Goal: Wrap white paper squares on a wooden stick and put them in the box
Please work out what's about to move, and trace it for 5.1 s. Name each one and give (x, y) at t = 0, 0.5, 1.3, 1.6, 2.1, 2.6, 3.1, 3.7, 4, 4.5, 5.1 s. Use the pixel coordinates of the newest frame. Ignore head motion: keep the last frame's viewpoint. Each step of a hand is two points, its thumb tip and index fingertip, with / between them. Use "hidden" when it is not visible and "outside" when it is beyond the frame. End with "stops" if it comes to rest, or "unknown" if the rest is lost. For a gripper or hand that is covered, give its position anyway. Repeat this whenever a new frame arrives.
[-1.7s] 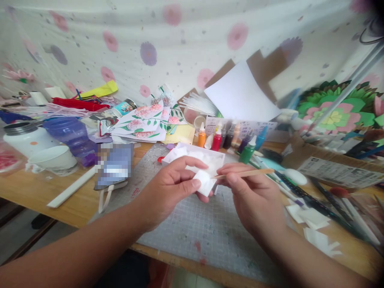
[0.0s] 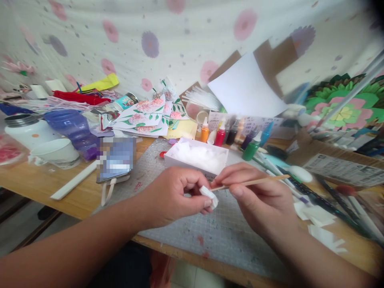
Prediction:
thin wooden stick: (250, 182) (250, 185) (240, 184) (238, 184) (244, 167) (239, 170) (256, 163) (240, 178) (239, 178) (240, 177) (243, 176)
stack of white paper squares: (209, 197) (209, 197) (205, 192) (204, 191) (202, 183) (204, 181) (204, 178) (203, 186) (203, 186) (204, 187) (203, 193)
left hand: (214, 203)/(210, 203) (214, 207)/(209, 205) (207, 184)/(210, 191) (207, 179)/(207, 187) (203, 172)/(204, 168) (205, 168)/(201, 165) (205, 167)/(205, 174) (210, 190)/(207, 182) (210, 191)/(207, 183) (211, 193)/(209, 183) (210, 187)/(205, 192)
right hand: (229, 188)/(226, 189) (227, 190)/(219, 193) (219, 188)/(213, 191) (218, 187)/(214, 192) (228, 168)/(223, 170) (223, 171)/(217, 173) (235, 162)/(231, 159) (223, 181)/(217, 183) (221, 181)/(216, 187) (223, 181)/(219, 185) (230, 182)/(228, 183)

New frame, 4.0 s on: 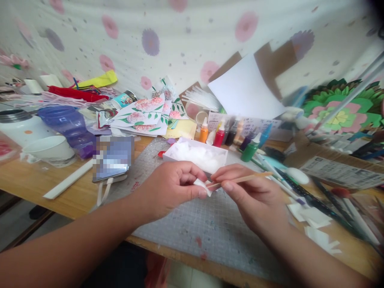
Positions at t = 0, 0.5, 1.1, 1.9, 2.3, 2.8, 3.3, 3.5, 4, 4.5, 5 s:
thin wooden stick: (239, 180) (240, 179) (243, 178) (245, 178) (245, 179) (240, 184) (241, 183) (247, 171) (260, 173) (237, 181) (240, 174)
stack of white paper squares: (202, 187) (203, 188) (203, 194) (204, 197) (204, 198) (204, 196) (203, 189) (205, 184) stops
left hand: (210, 192)/(207, 184) (210, 194)/(208, 184) (210, 188)/(205, 193) (210, 193)/(204, 197) (211, 193)/(206, 198) (210, 192)/(207, 194) (208, 186)/(207, 184) (203, 182)/(205, 166) (206, 181)/(197, 175) (207, 184)/(201, 175) (208, 183)/(203, 177)
right hand: (221, 183)/(216, 188) (223, 183)/(219, 187) (230, 183)/(229, 185) (230, 183)/(229, 186) (229, 185)/(227, 187) (223, 187)/(219, 194) (222, 185)/(217, 191) (230, 174)/(229, 178) (233, 172)/(228, 173) (218, 184)/(212, 188) (225, 177)/(222, 178)

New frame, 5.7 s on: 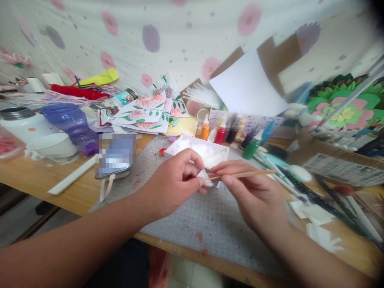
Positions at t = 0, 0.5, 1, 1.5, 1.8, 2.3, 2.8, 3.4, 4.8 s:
thin wooden stick: (242, 175) (244, 170) (244, 173) (251, 155) (237, 170) (245, 156) (237, 173) (239, 174) (243, 170)
left hand: (208, 179)/(202, 173) (205, 179)/(204, 175) (208, 174)/(203, 181) (202, 167)/(199, 175) (205, 171)/(205, 175) (203, 178)/(203, 172) (207, 180)/(205, 172) (209, 177)/(205, 171) (208, 182)/(210, 177)
right hand: (223, 179)/(218, 181) (228, 174)/(225, 176) (225, 175)/(220, 178) (235, 155)/(232, 156) (220, 171)/(215, 175) (232, 155)/(228, 157) (218, 174)/(213, 177) (221, 177)/(217, 179) (229, 174)/(225, 175)

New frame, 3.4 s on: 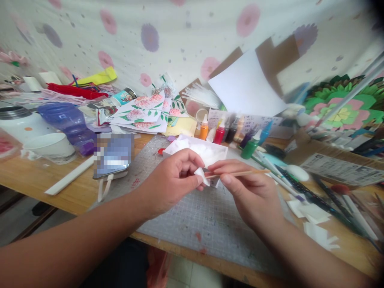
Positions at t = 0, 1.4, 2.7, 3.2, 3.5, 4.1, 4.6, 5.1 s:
thin wooden stick: (237, 174) (242, 169) (247, 178) (246, 179) (247, 179) (245, 178) (242, 169) (250, 154)
stack of white paper squares: (202, 177) (203, 180) (200, 187) (200, 187) (200, 186) (203, 180) (207, 180) (203, 175)
left hand: (208, 177)/(203, 171) (206, 182)/(208, 177) (205, 184)/(203, 188) (204, 183)/(203, 188) (205, 182)/(202, 186) (205, 178)/(196, 175) (208, 183)/(198, 188) (203, 177)/(198, 185)
right hand: (220, 176)/(215, 179) (228, 174)/(224, 175) (230, 184)/(224, 181) (226, 185)/(222, 183) (227, 186)/(222, 184) (223, 181)/(216, 186) (228, 172)/(225, 174) (235, 154)/(232, 155)

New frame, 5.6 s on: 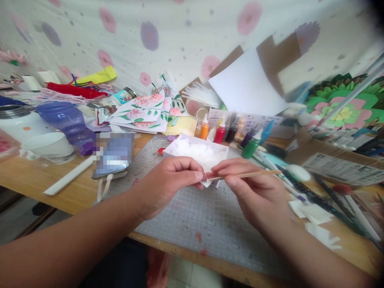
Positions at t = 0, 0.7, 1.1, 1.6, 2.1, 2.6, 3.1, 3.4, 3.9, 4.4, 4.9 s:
thin wooden stick: (244, 175) (249, 176) (246, 179) (240, 181) (242, 177) (236, 165) (233, 166) (237, 163) (243, 155) (241, 177) (247, 174)
stack of white paper squares: (205, 181) (202, 183) (199, 186) (199, 186) (201, 178) (205, 184) (206, 188) (206, 184) (203, 177) (202, 180) (203, 188)
left hand: (206, 176)/(205, 183) (207, 184)/(204, 185) (206, 187)/(202, 189) (207, 187)/(201, 189) (206, 181)/(199, 171) (203, 185)/(218, 185) (201, 187)/(209, 192) (199, 185)/(203, 193) (197, 182)/(197, 185) (206, 180)/(203, 173) (209, 182)/(202, 188)
right hand: (225, 179)/(219, 179) (230, 182)/(227, 181) (227, 185)/(222, 182) (222, 185)/(216, 188) (221, 180)/(215, 186) (223, 167)/(219, 171) (221, 169)/(217, 173) (225, 162)/(221, 167) (231, 152)/(230, 155) (220, 179)/(214, 184) (230, 177)/(232, 178)

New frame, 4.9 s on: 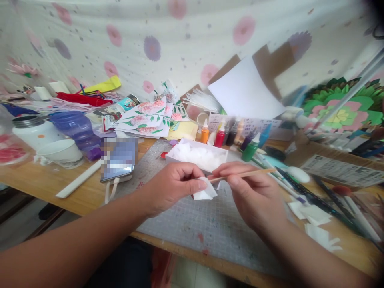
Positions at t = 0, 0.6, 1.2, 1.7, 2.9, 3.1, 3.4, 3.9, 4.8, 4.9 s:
thin wooden stick: (242, 175) (247, 178) (238, 188) (235, 183) (243, 184) (239, 183) (241, 183) (237, 183) (242, 171) (243, 167)
stack of white paper squares: (204, 190) (201, 192) (199, 187) (195, 185) (193, 193) (194, 194) (194, 195) (193, 194) (184, 173) (183, 172)
single thin white paper square: hidden hidden hidden hidden hidden hidden hidden hidden (208, 170) (211, 163)
left hand: (209, 184)/(203, 190) (206, 186)/(206, 189) (200, 186)/(203, 188) (201, 189)/(199, 188) (206, 190)/(199, 195) (206, 192)/(198, 197) (207, 194)/(199, 198) (207, 192)/(198, 197) (190, 169)/(188, 162) (188, 169)/(193, 168)
right hand: (228, 179)/(229, 179) (228, 185)/(225, 186) (217, 190)/(209, 188) (219, 185)/(211, 181) (232, 190)/(225, 183) (228, 190)/(223, 183) (229, 190)/(224, 184) (227, 191)/(220, 187) (226, 172)/(220, 174) (229, 168)/(223, 170)

